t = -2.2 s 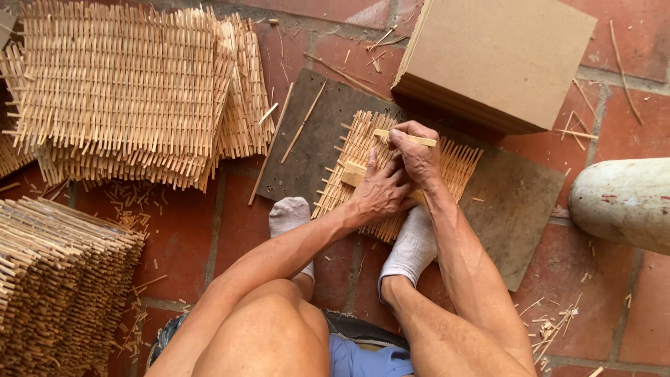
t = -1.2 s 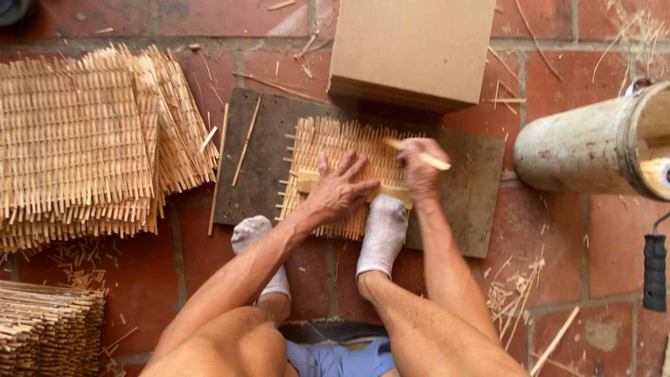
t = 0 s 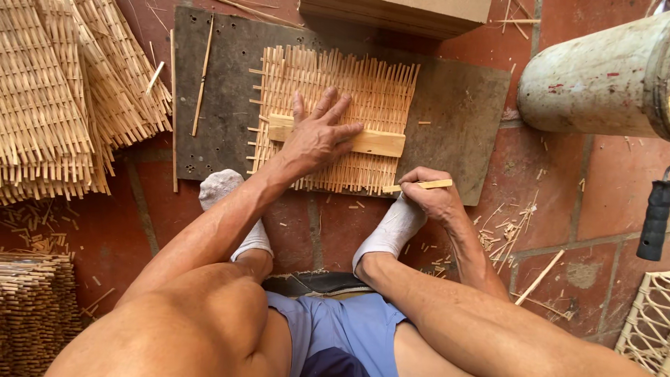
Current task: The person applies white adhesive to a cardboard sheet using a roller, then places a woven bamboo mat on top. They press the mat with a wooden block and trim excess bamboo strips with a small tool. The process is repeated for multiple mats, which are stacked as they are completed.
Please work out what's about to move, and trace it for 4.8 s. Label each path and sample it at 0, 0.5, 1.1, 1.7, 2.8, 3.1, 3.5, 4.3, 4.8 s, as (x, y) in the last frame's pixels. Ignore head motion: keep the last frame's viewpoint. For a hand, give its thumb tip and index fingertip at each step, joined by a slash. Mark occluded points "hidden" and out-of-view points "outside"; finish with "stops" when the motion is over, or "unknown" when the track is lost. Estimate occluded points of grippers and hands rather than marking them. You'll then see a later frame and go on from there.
small flat bamboo tool: (418, 185) (417, 187) (412, 185) (406, 174) (377, 179) (381, 174) (366, 175) (356, 169) (333, 181)
right hand: (406, 187)/(402, 185) (403, 187)/(398, 185) (398, 184)/(393, 184) (393, 171)/(390, 172) (364, 176)/(362, 181) (367, 169)/(364, 172) (349, 173)/(348, 178) (338, 164)/(335, 170) (321, 179)/(318, 178)

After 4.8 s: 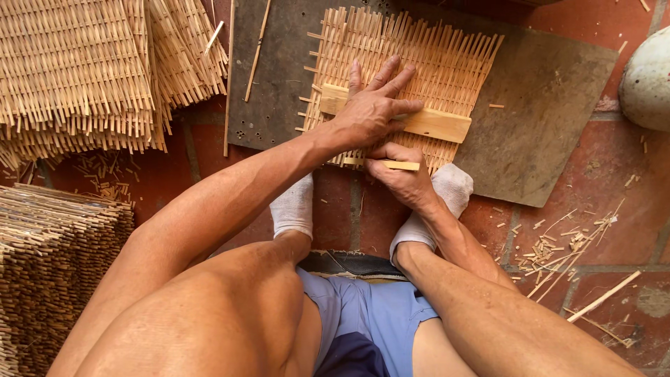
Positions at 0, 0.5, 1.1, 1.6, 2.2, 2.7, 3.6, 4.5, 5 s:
small flat bamboo tool: (383, 163) (387, 160) (375, 161) (375, 165) (346, 158) (373, 156) (371, 152) (405, 170) (443, 174)
left hand: (403, 126)/(420, 105) (402, 127)/(419, 107) (400, 121)/(414, 106) (396, 121)/(413, 108) (414, 119)/(414, 107) (418, 118)/(416, 107) (411, 116)/(413, 109) (399, 121)/(414, 106) (399, 121)/(415, 104)
right hand: (371, 160)/(368, 158) (369, 154)/(367, 156) (366, 156)/(362, 158) (361, 158)/(361, 163) (330, 157)/(327, 152) (357, 152)/(355, 147) (360, 143)/(361, 145) (385, 167)/(385, 167) (425, 166)/(425, 169)

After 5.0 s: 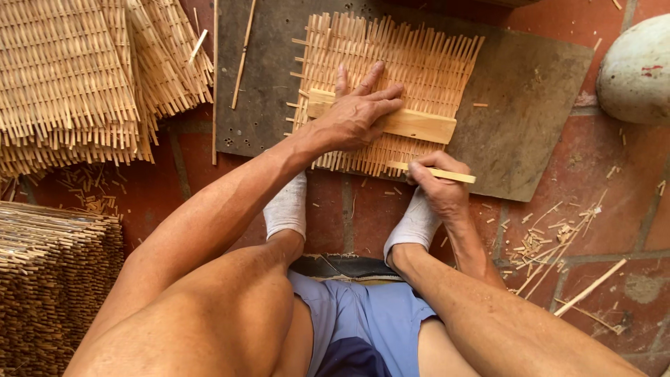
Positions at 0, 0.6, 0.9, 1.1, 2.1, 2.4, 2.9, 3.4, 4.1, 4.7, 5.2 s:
small flat bamboo tool: (431, 172) (432, 172) (402, 172) (402, 169) (442, 175) (411, 174) (400, 171) (394, 161) (367, 162) (367, 168) (449, 184)
left hand: (387, 121)/(401, 104) (379, 135)/(397, 104) (378, 131)/(398, 100) (379, 133)/(398, 103) (364, 144)/(400, 100) (365, 146)/(399, 99) (361, 128)/(399, 99) (385, 120)/(400, 100) (384, 123)/(401, 101) (380, 125)/(395, 104) (373, 144)/(394, 104)
right hand: (413, 164)/(414, 167) (413, 164)/(411, 168) (383, 169)/(384, 170) (383, 164)/(382, 167) (426, 166)/(422, 168) (392, 168)/(391, 170) (383, 165)/(381, 167) (373, 156)/(372, 160) (352, 157)/(350, 159) (350, 164)/(348, 166) (428, 178)/(427, 174)

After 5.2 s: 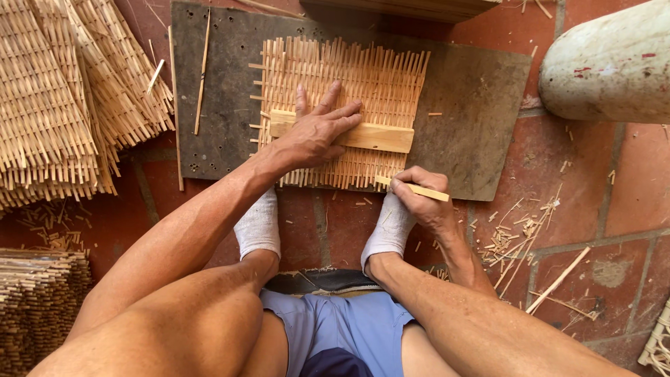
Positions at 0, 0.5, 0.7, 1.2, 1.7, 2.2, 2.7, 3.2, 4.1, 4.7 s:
flat wooden block: (341, 132) (342, 132) (342, 133) (343, 133) (343, 133) (343, 133) (182, 151) (172, 174) stops
small flat bamboo tool: (412, 188) (446, 179) (435, 162) (431, 153) (419, 167) (478, 163) (463, 224) stops
left hand: (341, 156)/(358, 117) (339, 163)/(358, 117) (338, 164)/(358, 116) (340, 186)/(359, 113) (338, 179)/(360, 114) (340, 135)/(356, 110) (205, 156)/(174, 131) (292, 160)/(276, 116) (288, 156)/(271, 116) (260, 167)/(251, 144)
right hand: (395, 184)/(395, 181) (428, 177)/(426, 176) (417, 166)/(417, 168) (409, 159)/(409, 163) (399, 170)/(400, 174) (457, 155)/(472, 176) (478, 205)/(489, 207) (380, 133)/(417, 92) (438, 137)/(474, 108) (647, 180)/outside

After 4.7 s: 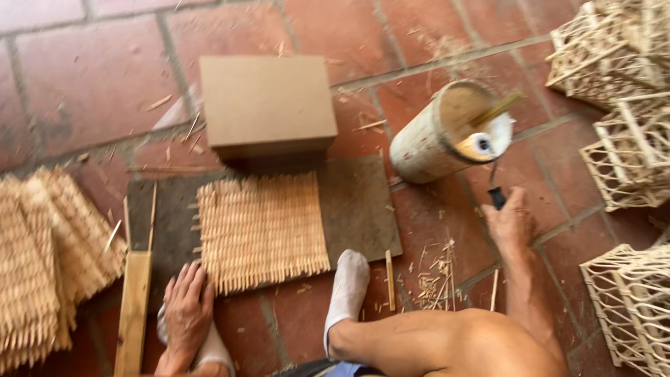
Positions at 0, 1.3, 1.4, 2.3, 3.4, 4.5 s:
paint roller with black handle: (492, 178) (485, 157) (487, 159) (499, 150) (328, 76) (343, 92)
left hand: (211, 285)/(201, 267) (219, 275)/(206, 251) (219, 278)/(206, 254) (215, 284)/(204, 264) (225, 292)/(217, 275) (224, 295)/(217, 280)
right hand: (484, 205)/(515, 188) (502, 172)/(505, 172) (492, 182)/(505, 173) (506, 172)/(506, 170) (357, 76)/(362, 73) (357, 113)/(366, 118)

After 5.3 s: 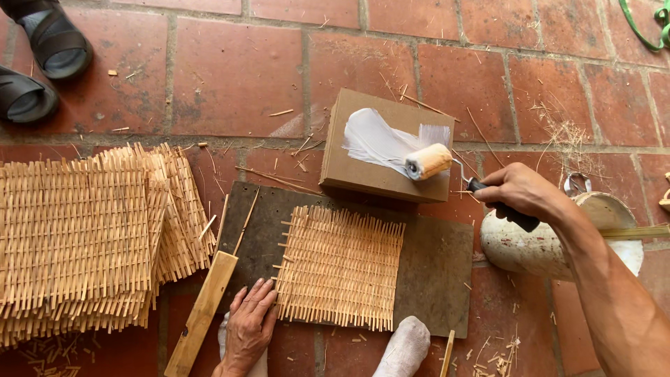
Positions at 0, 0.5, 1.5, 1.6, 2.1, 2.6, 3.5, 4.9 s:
paint roller with black handle: (463, 176) (466, 179) (493, 161) (512, 167) (382, 121) (470, 124) (424, 105) (512, 132)
right hand: (474, 194)/(473, 196) (488, 195)/(485, 194) (517, 174)/(519, 170) (531, 177)/(535, 174) (406, 130)/(409, 127) (487, 132)/(494, 130) (444, 113)/(446, 111) (529, 143)/(536, 139)

